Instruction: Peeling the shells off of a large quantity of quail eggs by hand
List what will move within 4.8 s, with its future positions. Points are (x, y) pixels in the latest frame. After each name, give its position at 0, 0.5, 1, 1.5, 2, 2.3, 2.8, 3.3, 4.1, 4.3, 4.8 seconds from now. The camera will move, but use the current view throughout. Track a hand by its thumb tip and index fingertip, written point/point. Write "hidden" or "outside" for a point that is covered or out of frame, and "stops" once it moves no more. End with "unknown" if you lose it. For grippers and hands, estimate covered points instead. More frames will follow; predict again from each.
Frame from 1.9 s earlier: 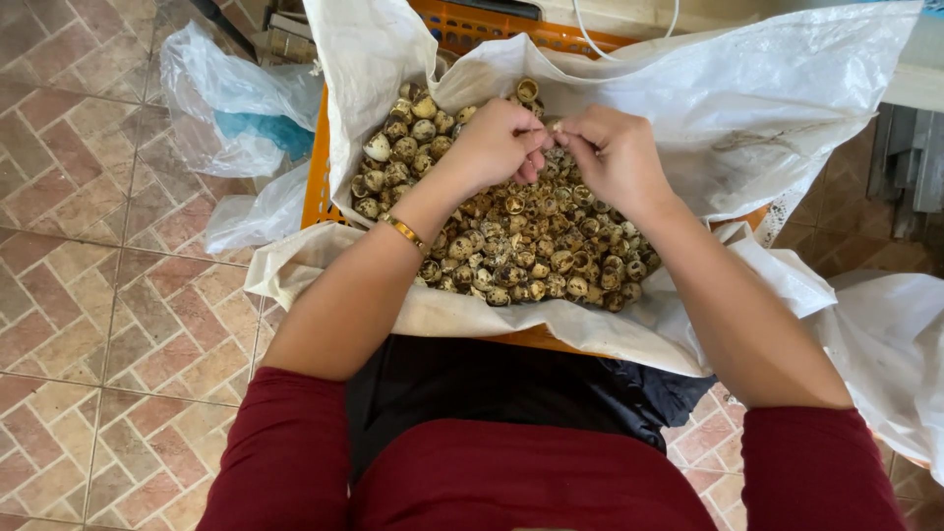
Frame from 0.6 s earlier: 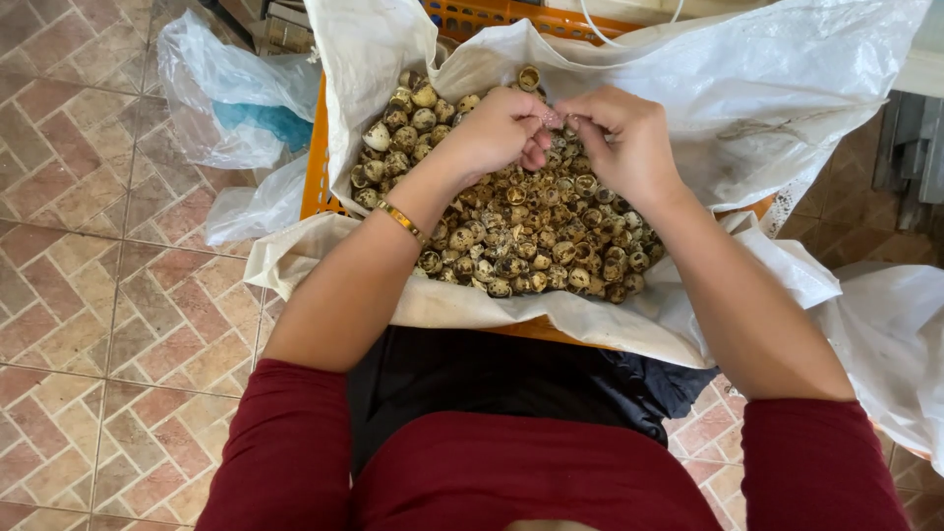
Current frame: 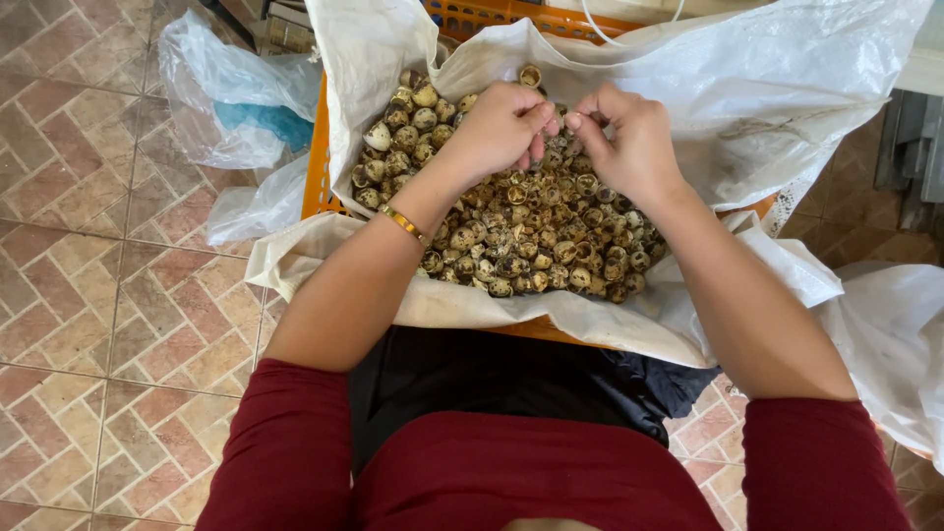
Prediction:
speckled quail eggshell piece: (562, 118) (539, 108) (559, 108) (558, 123) (562, 122) (571, 111) (567, 112) (554, 112) (547, 116) (548, 118) (550, 123)
left hand: (551, 111)/(557, 138) (535, 113)/(559, 109) (559, 111)/(558, 130) (550, 125)/(566, 118) (557, 110)/(553, 133) (566, 98)/(547, 136) (557, 119)/(555, 138) (552, 120)/(554, 133) (546, 127)/(551, 113) (563, 117)/(532, 138) (533, 125)/(549, 127)
right hand: (569, 115)/(577, 124) (579, 116)/(567, 116) (562, 119)/(577, 124) (576, 111)/(569, 102) (565, 122)/(579, 129) (575, 105)/(578, 111) (574, 116)/(580, 112) (597, 113)/(559, 100) (598, 126)/(570, 133) (592, 121)/(570, 127) (572, 131)/(567, 126)

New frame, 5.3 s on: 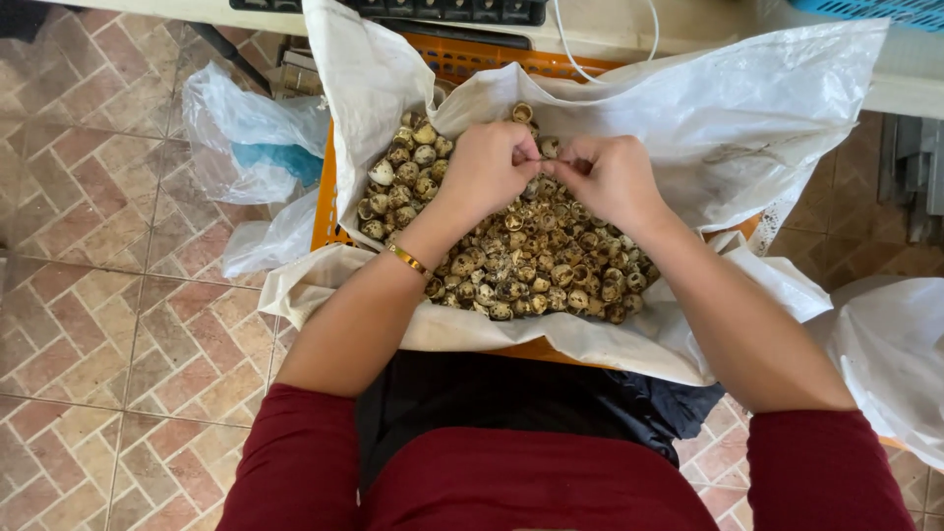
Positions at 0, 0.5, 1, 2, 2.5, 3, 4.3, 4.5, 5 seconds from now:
left hand: (541, 168)/(540, 163) (528, 152)/(536, 149) (542, 147)/(536, 146) (552, 145)/(551, 133) (557, 151)/(559, 145) (559, 152)/(559, 149) (557, 154)/(558, 155) stops
right hand: (555, 165)/(558, 168) (560, 171)/(553, 164) (538, 205)/(530, 185) (529, 175)/(558, 149) (534, 172)/(565, 174) stops

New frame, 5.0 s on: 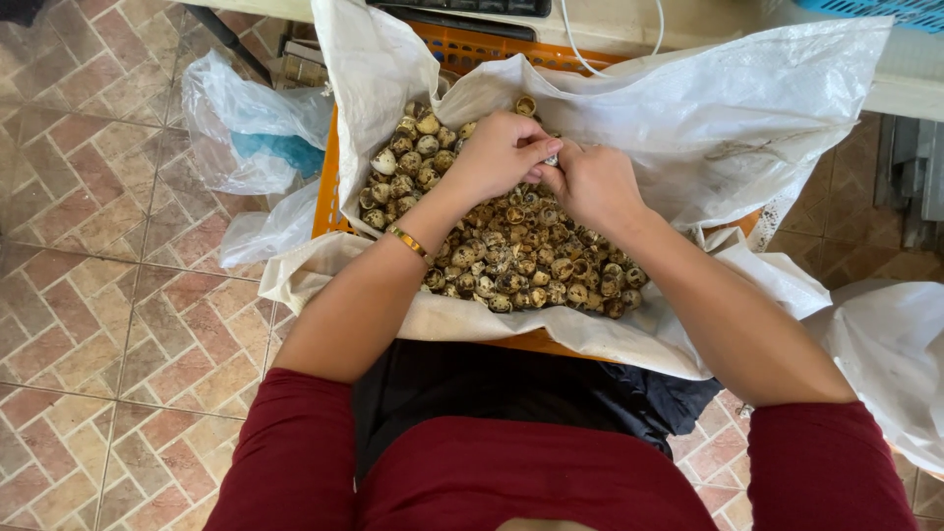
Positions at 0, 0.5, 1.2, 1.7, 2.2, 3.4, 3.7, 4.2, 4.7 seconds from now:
right hand: (534, 169)/(563, 168) (533, 165)/(562, 169) (544, 159)/(567, 172) (540, 161)/(564, 167) (534, 165)/(553, 161) (548, 167)/(558, 162) stops

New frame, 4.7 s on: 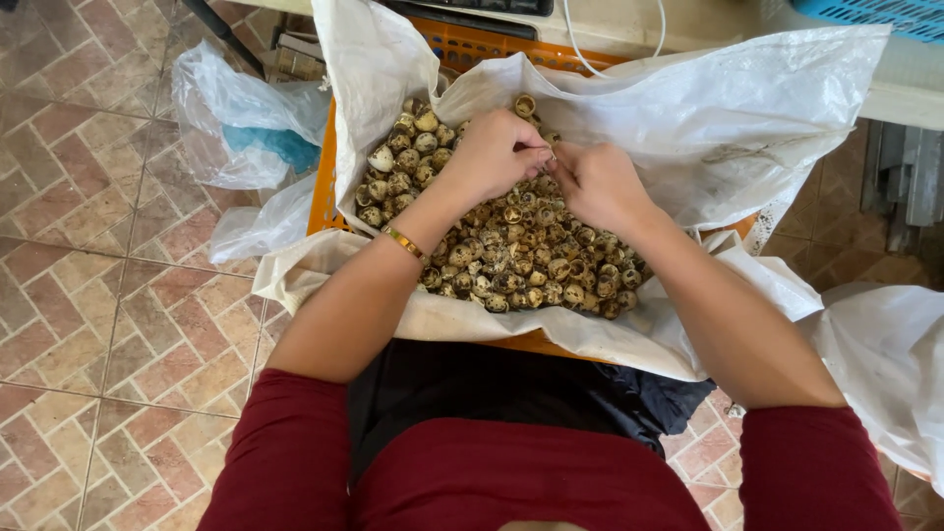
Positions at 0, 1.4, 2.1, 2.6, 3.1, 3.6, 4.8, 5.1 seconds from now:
left hand: (550, 157)/(549, 163) (569, 139)/(557, 148) (563, 162)/(559, 165) (549, 159)/(552, 155) stops
right hand: (551, 164)/(568, 178) (550, 157)/(563, 164) (550, 158)/(572, 180) (543, 167)/(559, 172) (536, 174)/(546, 156) (539, 171)/(538, 160) (545, 167)/(565, 178) (547, 164)/(561, 178)

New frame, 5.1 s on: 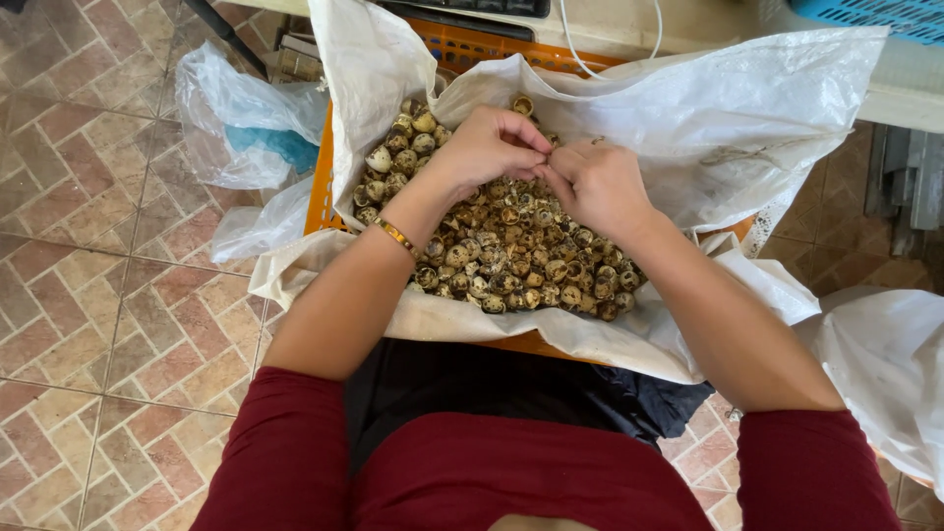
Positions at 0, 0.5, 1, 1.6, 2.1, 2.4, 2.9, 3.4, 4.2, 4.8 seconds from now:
speckled quail egg: (547, 159) (552, 169) (550, 165) (549, 148) (551, 158) (550, 167) (552, 174) (559, 176) (561, 174) (549, 178)
left hand: (547, 158)/(549, 148) (550, 167)/(549, 153) (548, 161)/(552, 159) (544, 149)/(549, 150) (543, 155)/(550, 157) (545, 166)/(552, 171) (543, 167)/(545, 177) (554, 179)/(550, 168) (561, 176)/(557, 151) (552, 159)/(559, 145)
right hand: (544, 165)/(558, 180) (547, 176)/(555, 167) (545, 174)/(565, 181) (545, 159)/(560, 168) (548, 162)/(567, 174) (543, 181)/(561, 183) (533, 183)/(553, 180) (528, 183)/(559, 171) (525, 187)/(539, 158) (539, 167)/(543, 164)

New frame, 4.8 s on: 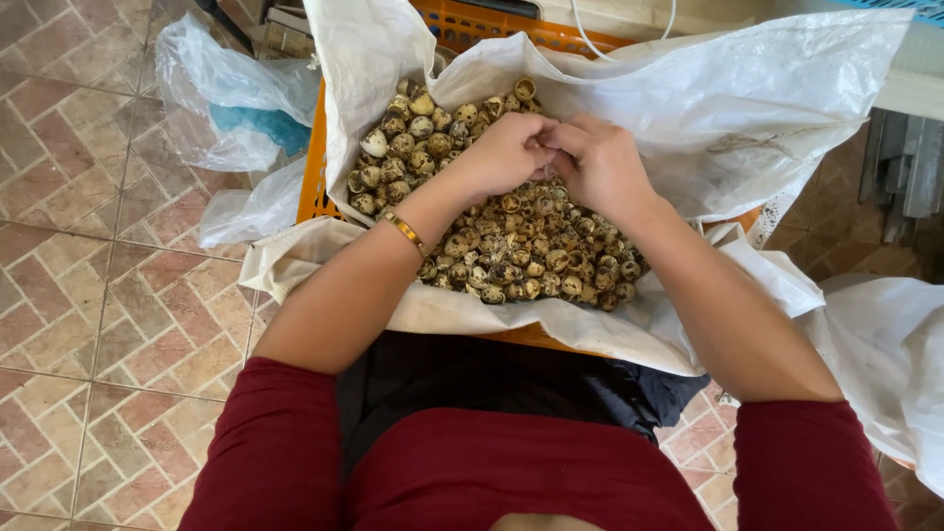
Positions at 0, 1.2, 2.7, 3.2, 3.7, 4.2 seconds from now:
speckled quail egg: (553, 165) (540, 142) hidden hidden hidden hidden
speckled quail egg: hidden hidden (542, 179) (546, 152) (552, 128) (554, 122)
left hand: (558, 145)/(565, 130) (545, 150)/(524, 173) (525, 163)/(514, 178) (542, 146)/(550, 131) (551, 119)/(552, 110) (557, 125)/(552, 103)
right hand: (543, 153)/(548, 150) (543, 148)/(544, 138) (532, 193)/(530, 170) (543, 168)/(542, 143) (551, 142)/(551, 115) (553, 141)/(552, 108)

